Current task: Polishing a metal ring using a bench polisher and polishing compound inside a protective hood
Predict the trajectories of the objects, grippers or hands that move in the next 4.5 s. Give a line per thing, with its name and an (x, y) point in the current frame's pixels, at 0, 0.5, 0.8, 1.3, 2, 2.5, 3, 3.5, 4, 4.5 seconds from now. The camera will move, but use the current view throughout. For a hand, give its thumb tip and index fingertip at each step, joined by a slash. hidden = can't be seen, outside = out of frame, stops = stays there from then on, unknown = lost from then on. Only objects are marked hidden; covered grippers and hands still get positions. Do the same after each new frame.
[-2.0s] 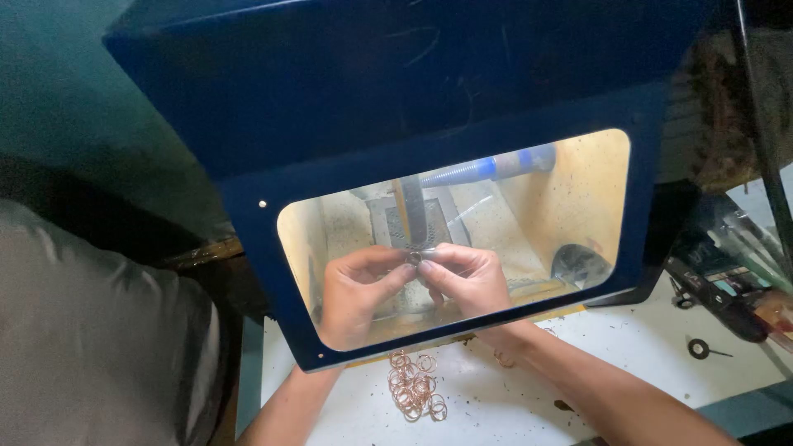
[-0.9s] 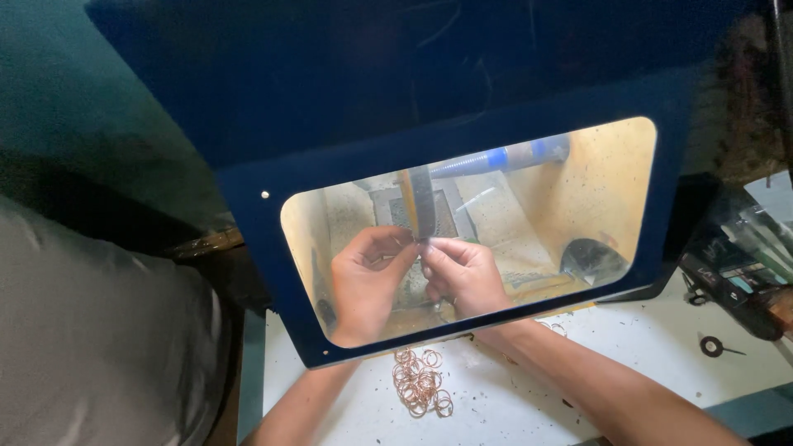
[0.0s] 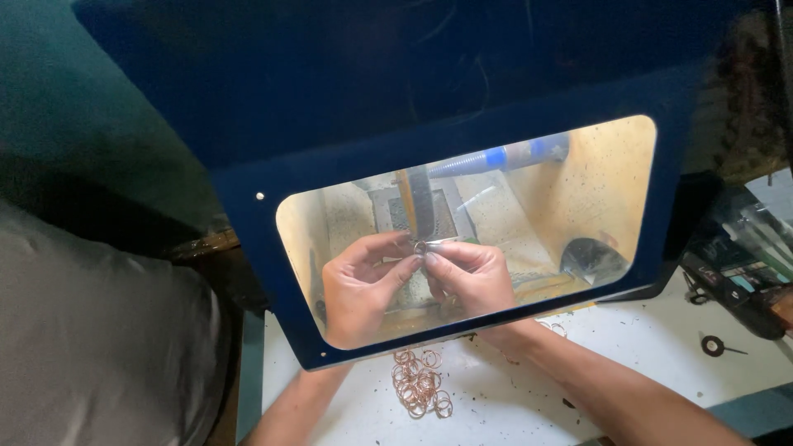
left hand: (424, 259)/(406, 233) (433, 268)/(416, 249) (433, 269)/(417, 253) (420, 245)/(411, 235) (417, 249)/(395, 236) (421, 260)/(409, 247) (423, 261)/(414, 248) (420, 256)/(413, 248) (419, 239)/(417, 239) (413, 237)/(415, 237)
right hand: (423, 259)/(416, 249) (423, 261)/(414, 245) (424, 264)/(416, 248) (416, 247)/(408, 239) (419, 255)/(410, 244) (417, 263)/(412, 247) (422, 259)/(420, 246) (421, 256)/(419, 250) (422, 247)/(423, 244) (410, 243)/(416, 247)

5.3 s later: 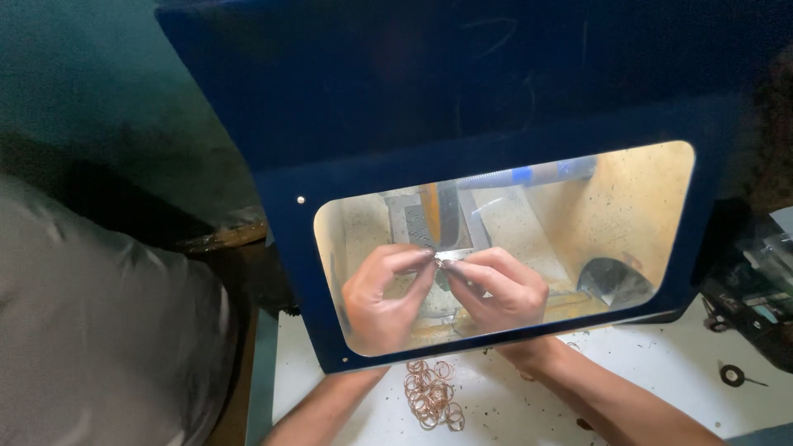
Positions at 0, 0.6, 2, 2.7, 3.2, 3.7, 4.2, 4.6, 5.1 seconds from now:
left hand: (438, 262)/(432, 254) (439, 254)/(391, 241) (447, 275)/(413, 253) (435, 257)/(401, 240) (432, 257)/(397, 242) (447, 270)/(414, 248) (436, 258)/(405, 235) (431, 256)/(399, 236) (437, 260)/(404, 234)

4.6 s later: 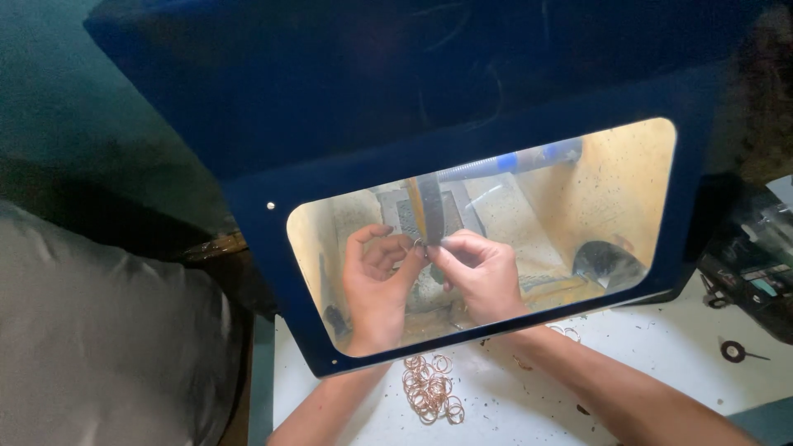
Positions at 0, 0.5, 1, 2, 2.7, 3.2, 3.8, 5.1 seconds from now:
left hand: (420, 250)/(387, 232) (424, 254)/(390, 229) (427, 244)/(412, 242) (425, 250)/(404, 242) (430, 244)/(415, 246) (433, 239)/(421, 242) (435, 265)/(417, 258) (429, 249)/(404, 234)

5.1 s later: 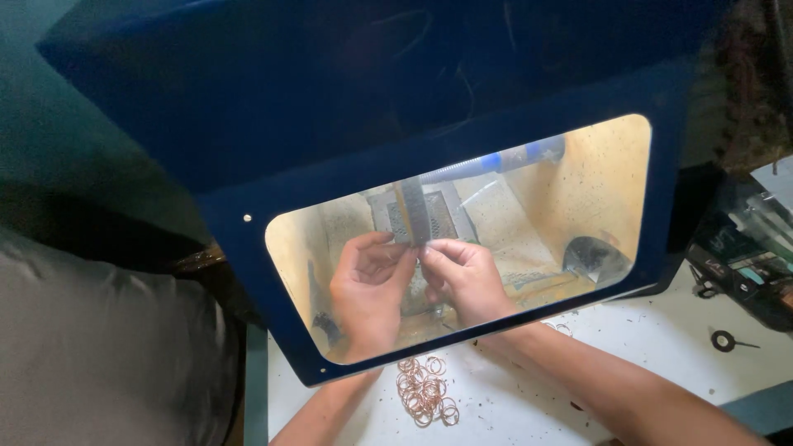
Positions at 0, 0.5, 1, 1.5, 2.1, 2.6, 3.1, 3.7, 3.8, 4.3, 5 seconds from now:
left hand: (415, 253)/(390, 238) (408, 248)/(381, 237) (416, 248)/(401, 245) (422, 241)/(410, 239) (421, 242)/(408, 243) (420, 244)/(411, 240) (418, 245)/(408, 243) (420, 246)/(407, 245) (420, 247)/(409, 246) (413, 250)/(401, 247) (398, 259)/(386, 256)
right hand: (420, 251)/(414, 253) (415, 255)/(412, 254) (416, 264)/(417, 258) (417, 256)/(415, 252) (413, 261)/(413, 255) (417, 255)/(416, 254) (415, 260)/(413, 256) (414, 261)/(414, 256) (415, 260)/(415, 255) (424, 246)/(423, 246) (475, 278)/(471, 280)

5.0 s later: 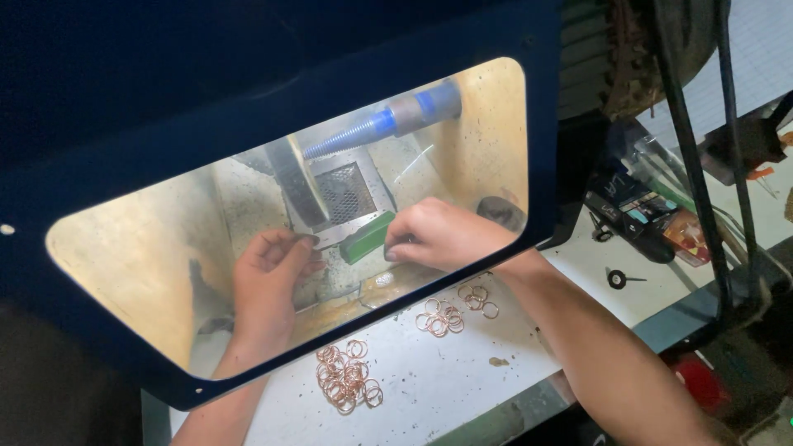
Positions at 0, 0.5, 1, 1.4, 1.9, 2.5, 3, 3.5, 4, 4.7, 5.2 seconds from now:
small metal ring: hidden hidden (356, 346) (350, 305) (342, 253) (334, 249) (321, 241) (323, 235) (328, 234) (328, 237) (330, 251)
left hand: (310, 243)/(296, 241) (287, 237)/(282, 230) (290, 236)/(286, 230) (302, 238)/(298, 233) (347, 263)/(338, 242) (326, 248)/(323, 237) (319, 246)/(310, 236) (329, 249)/(316, 235) (322, 237)/(308, 227) (326, 245)/(309, 231) (328, 270)/(312, 261)
right hand: (391, 254)/(390, 255) (360, 319)/(350, 315) (363, 350)/(365, 332) (345, 310)/(343, 313) (348, 254)/(352, 249) (341, 253)/(342, 251) (331, 250)/(335, 241) (329, 242)/(324, 248) (331, 234)/(328, 241) (339, 239)/(332, 237) (338, 255)/(337, 250)

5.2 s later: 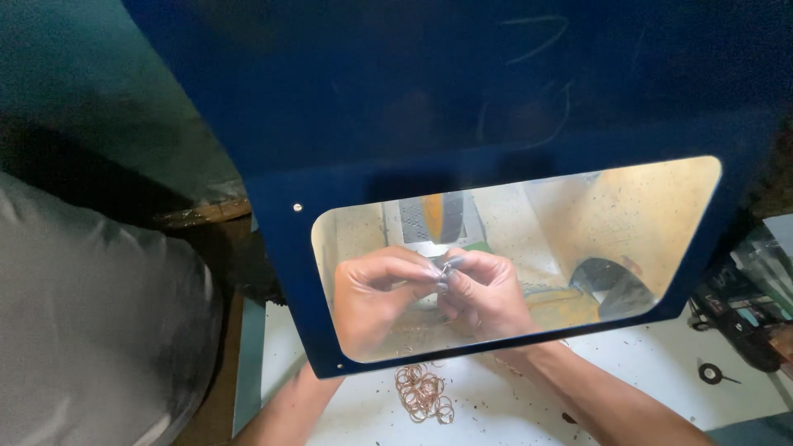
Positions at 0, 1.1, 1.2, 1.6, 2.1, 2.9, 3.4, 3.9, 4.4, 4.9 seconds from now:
small metal ring: (444, 269) (440, 260) (442, 267) (445, 273) (440, 266) (431, 248) (425, 244) (433, 258) (435, 252) (429, 252)
left hand: (445, 287)/(435, 276) (447, 269)/(436, 250) (446, 278)/(439, 260) (444, 280)/(440, 278) (436, 268)/(434, 262) (433, 245)/(423, 235) (426, 243)/(415, 233) (432, 261)/(425, 247) (429, 249)/(418, 237) (421, 255)/(409, 233)
right hand: (443, 273)/(443, 268) (438, 262)/(436, 259) (440, 269)/(437, 264) (445, 276)/(445, 268) (440, 271)/(443, 265) (432, 249)/(428, 249) (431, 247)/(429, 249) (440, 258)/(431, 260) (439, 255)/(437, 246) (432, 261)/(431, 255)

